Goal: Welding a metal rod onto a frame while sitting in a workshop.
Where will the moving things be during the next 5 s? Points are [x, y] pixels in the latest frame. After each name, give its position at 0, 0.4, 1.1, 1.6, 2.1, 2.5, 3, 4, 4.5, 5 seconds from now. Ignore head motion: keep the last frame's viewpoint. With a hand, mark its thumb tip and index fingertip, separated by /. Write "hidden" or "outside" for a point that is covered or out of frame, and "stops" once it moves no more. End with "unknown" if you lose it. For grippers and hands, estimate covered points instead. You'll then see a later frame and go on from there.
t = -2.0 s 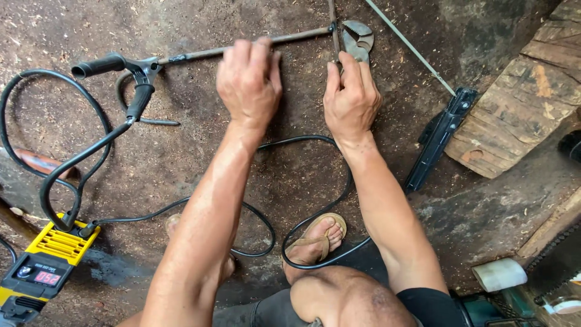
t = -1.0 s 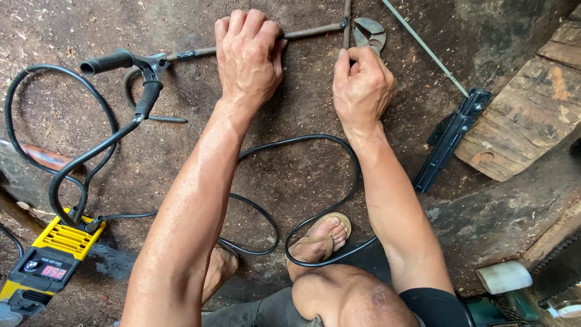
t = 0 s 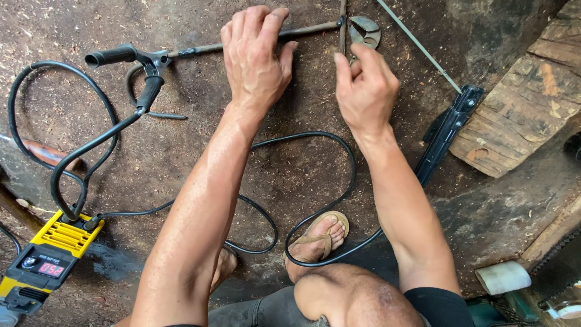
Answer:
groove-joint pliers with black and yellow handles: [364, 40] [366, 76] [373, 77] [374, 80] [384, 55] stops
left hand: [294, 43]/[284, 18] [359, 125]/[345, 128] [379, 122]/[363, 129] [377, 122]/[366, 130] [270, 64]/[261, 54] [264, 58]/[261, 43] [267, 55]/[267, 50] [273, 48]/[268, 46] [271, 66]/[264, 40] outside/[231, 318]
right hand: [340, 61]/[349, 56] [370, 137]/[385, 111] [403, 126]/[405, 122] [387, 128]/[391, 124] [331, 67]/[344, 67] [336, 64]/[344, 72] [336, 64]/[346, 72] [339, 63]/[347, 67] [422, 144]/[450, 135] [434, 147]/[441, 138]

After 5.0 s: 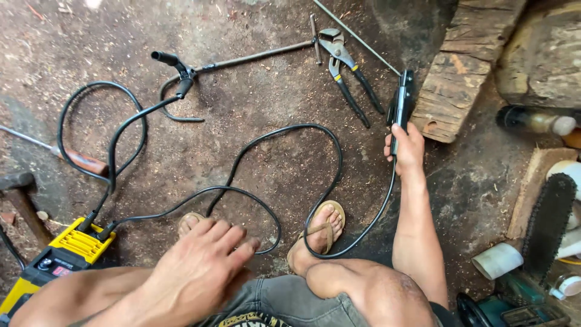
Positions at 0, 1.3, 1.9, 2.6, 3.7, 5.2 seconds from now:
black electrode holder with welding rod: [400, 114] [379, 178] [379, 175] [381, 174] [381, 174] [391, 171]
left hand: [245, 273]/[255, 238] [237, 292]/[259, 250] [239, 291]/[260, 249] [238, 287]/[260, 248] stops
right hand: [394, 127]/[398, 124] [372, 193]/[393, 177] [372, 190]/[392, 174] [373, 191]/[394, 176] [373, 191]/[394, 175] [385, 189]/[407, 172]

